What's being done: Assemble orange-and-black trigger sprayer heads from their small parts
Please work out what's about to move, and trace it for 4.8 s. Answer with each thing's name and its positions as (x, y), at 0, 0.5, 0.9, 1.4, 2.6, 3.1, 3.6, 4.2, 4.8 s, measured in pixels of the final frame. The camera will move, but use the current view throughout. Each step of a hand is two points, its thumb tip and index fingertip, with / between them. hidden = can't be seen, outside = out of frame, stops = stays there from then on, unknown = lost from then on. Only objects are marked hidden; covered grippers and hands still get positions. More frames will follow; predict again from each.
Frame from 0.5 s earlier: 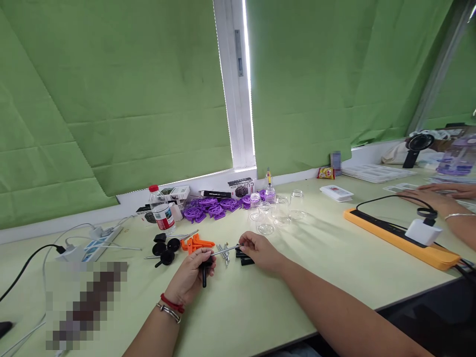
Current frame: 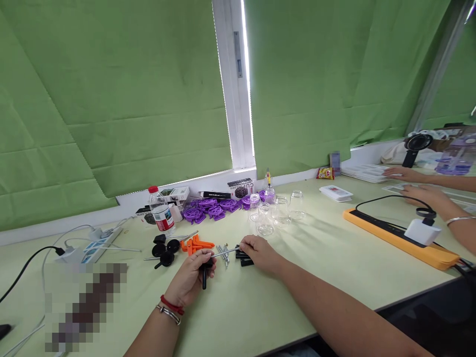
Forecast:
black sprayer pump body with metal rod: (205, 268) (206, 268) (206, 267) (207, 269) (204, 268) (158, 235) (165, 243) (165, 248) (167, 255)
black sprayer pump body with metal rod: (167, 258) (167, 258) (167, 258) (167, 258) (167, 258) (167, 258) (167, 258) (168, 246) (169, 232)
left hand: (213, 253)/(214, 253) (214, 253)/(214, 254) (213, 254)/(214, 254) (214, 255)/(215, 254) (213, 255)/(212, 252) (169, 232)/(164, 234) (173, 241)/(166, 236) (171, 263)/(176, 258) (173, 232)/(173, 219)

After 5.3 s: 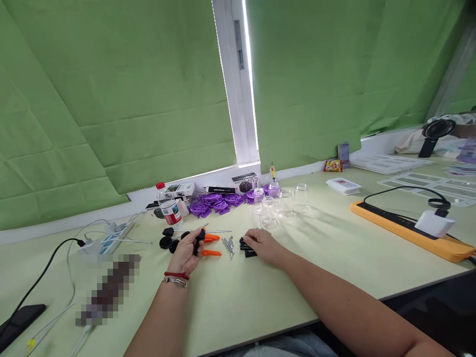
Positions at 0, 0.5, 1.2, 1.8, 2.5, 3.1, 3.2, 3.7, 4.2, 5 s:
black sprayer pump body with metal rod: (198, 241) (197, 245) (198, 244) (209, 247) (213, 247) stops
left hand: (201, 228)/(199, 232) (200, 232)/(199, 235) (202, 232)/(201, 235) (213, 231)/(213, 239) stops
right hand: (245, 237)/(250, 245) (238, 234)/(234, 234) (237, 231)/(234, 233) (246, 234)/(247, 231) (243, 233)/(245, 230) (244, 231)/(246, 233) (244, 231)/(246, 234) (243, 231)/(245, 228) (244, 232)/(245, 232) (244, 226)/(248, 236)

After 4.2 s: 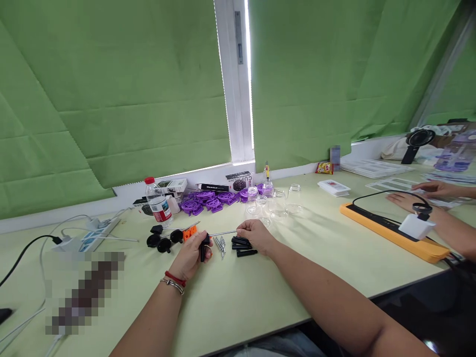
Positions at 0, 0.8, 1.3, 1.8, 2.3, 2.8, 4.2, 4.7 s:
black sprayer pump body with metal rod: (204, 246) (204, 246) (205, 246) (203, 246) (203, 245) (203, 245) (202, 246) (170, 234)
left hand: (207, 231)/(208, 239) (207, 231)/(207, 240) (208, 231)/(209, 240) (206, 230)/(207, 239) (206, 230)/(206, 239) (206, 230)/(206, 239) (206, 230)/(206, 239) (183, 225)/(180, 231)

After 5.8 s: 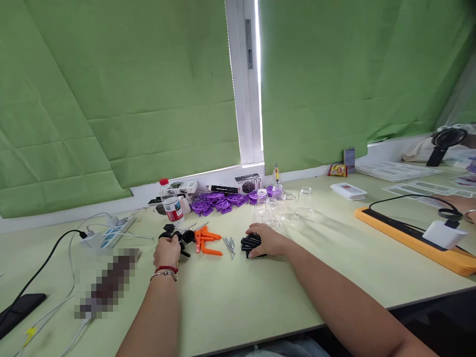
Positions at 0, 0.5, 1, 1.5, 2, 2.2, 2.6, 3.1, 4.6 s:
black plastic nozzle tube: (255, 255) (255, 255) (251, 258) (242, 254) (233, 251) (231, 247) stops
left hand: (176, 235)/(174, 240) (211, 234)/(212, 236) (239, 264)/(240, 257) (240, 250)/(239, 250) (238, 246)/(235, 248) (240, 251)/(237, 247) (239, 251)/(237, 251) (238, 249)/(236, 248) (239, 250)/(235, 252)
right hand: (251, 259)/(246, 234) (257, 238)/(257, 237) (259, 263)/(258, 260) (246, 256)/(244, 256) (262, 234)/(256, 234) (260, 235)/(254, 236) (259, 234)/(254, 236) (260, 235)/(256, 237) (271, 235)/(270, 236)

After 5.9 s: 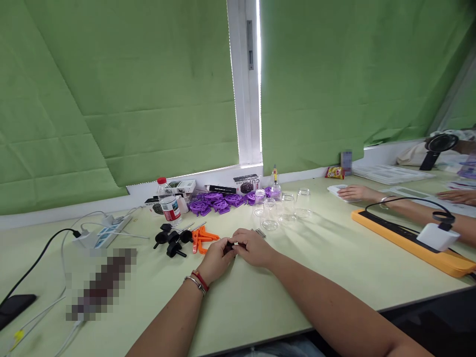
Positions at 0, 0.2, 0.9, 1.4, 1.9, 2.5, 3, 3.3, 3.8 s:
black plastic nozzle tube: (228, 248) (229, 248) (192, 274) (184, 271) stops
black plastic nozzle tube: (249, 250) (249, 250) (249, 250) (244, 250) (239, 241) (233, 253) stops
left hand: (237, 250)/(239, 248) (237, 251)/(238, 250) (202, 261)/(194, 258) (193, 263)/(191, 263) (215, 243)/(214, 236) (236, 248)/(233, 249) (239, 252)/(235, 253) stops
right hand: (237, 247)/(227, 246) (238, 247)/(228, 249) (258, 220)/(254, 218) (252, 257)/(251, 252) (244, 247)/(246, 249) (259, 231)/(255, 231) (254, 234)/(252, 235) (255, 234)/(253, 236) (251, 229)/(248, 234)

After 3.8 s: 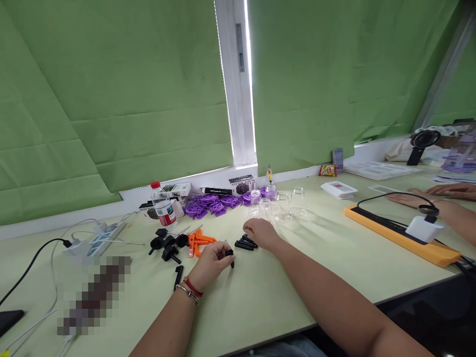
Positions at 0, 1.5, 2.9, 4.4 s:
small metal spring: hidden hidden (261, 233) (234, 252)
right hand: (247, 231)/(244, 235) (266, 236)/(265, 237) (261, 235)/(259, 233) (239, 255)/(231, 259)

